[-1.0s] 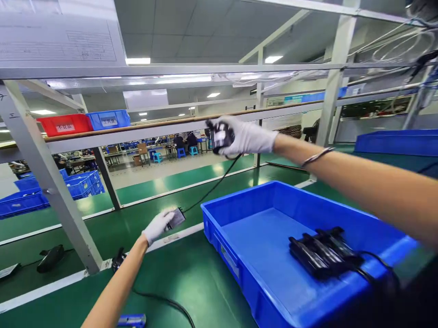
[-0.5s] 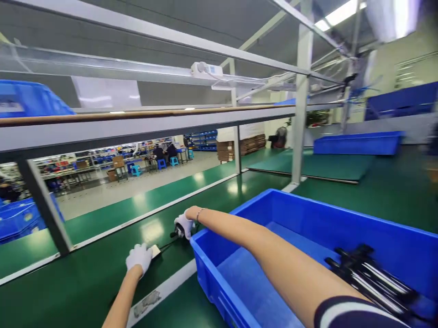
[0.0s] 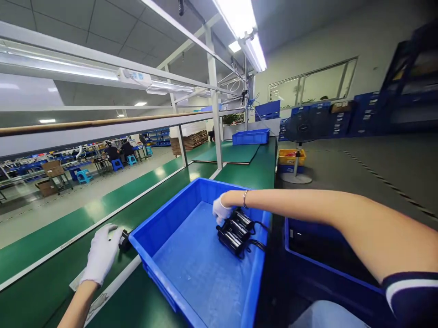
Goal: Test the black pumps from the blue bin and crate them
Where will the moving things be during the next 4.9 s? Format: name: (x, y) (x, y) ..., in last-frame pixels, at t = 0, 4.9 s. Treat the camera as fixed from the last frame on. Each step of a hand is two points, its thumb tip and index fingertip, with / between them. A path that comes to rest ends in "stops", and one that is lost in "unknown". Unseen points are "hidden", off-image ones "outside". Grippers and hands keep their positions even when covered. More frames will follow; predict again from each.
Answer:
left hand: (118, 229)/(118, 229) outside

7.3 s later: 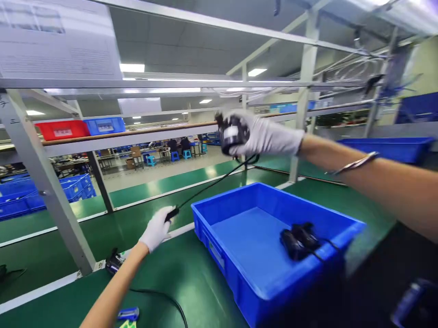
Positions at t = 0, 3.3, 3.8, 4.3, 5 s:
black pump with cable: (233, 134) (212, 232) stops
black pump with cable: (293, 244) outside outside outside (289, 317)
left hand: (171, 224)/(176, 211) outside/(348, 314) outside/(331, 305) outside/(296, 289) (287, 302)/outside

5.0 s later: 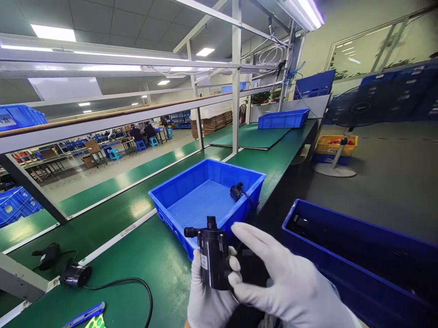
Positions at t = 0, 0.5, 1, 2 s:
black pump with cable: (214, 255) (175, 174) (156, 134) hidden
left hand: (200, 249)/(233, 252) (237, 272)/(243, 228) (131, 195)/(132, 194) (158, 177)/(158, 175)

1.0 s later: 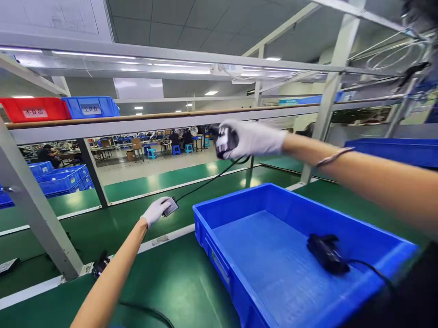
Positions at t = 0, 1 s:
left hand: (174, 203)/(174, 202) (211, 192)/(208, 189)
right hand: (224, 148)/(221, 140) (294, 212)/(296, 208)

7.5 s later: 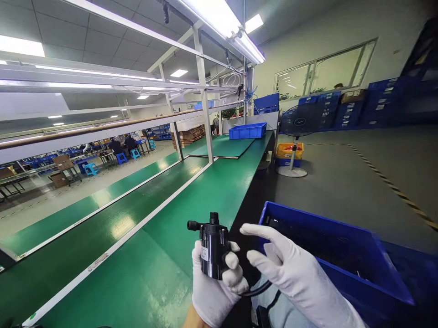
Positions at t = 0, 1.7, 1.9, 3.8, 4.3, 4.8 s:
black pump with cable: (214, 248) (129, 217) hidden hidden (63, 263) (63, 263)
blue bin full of pumps: (328, 255) (328, 255) (328, 255) hidden (194, 219) (188, 222)
bunch of black pump cables: hidden hidden hidden (192, 210) (192, 210) (186, 242)
left hand: (200, 239)/(234, 247) (159, 186)/(157, 183) (190, 183)/(189, 180) unknown
right hand: (244, 249)/(243, 230) (143, 199)/(146, 196) (186, 183)/(188, 184) unknown

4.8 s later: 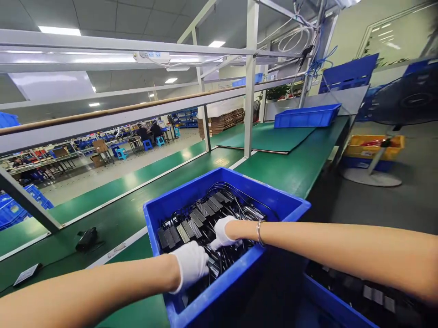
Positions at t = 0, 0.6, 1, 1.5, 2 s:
bunch of black pump cables: (207, 253) (199, 222) (195, 217) (200, 218) (215, 212)
left hand: (192, 278)/(195, 277) (197, 220)/(196, 226) (190, 208)/(193, 212) (192, 213)/(196, 217) (206, 209)/(212, 194)

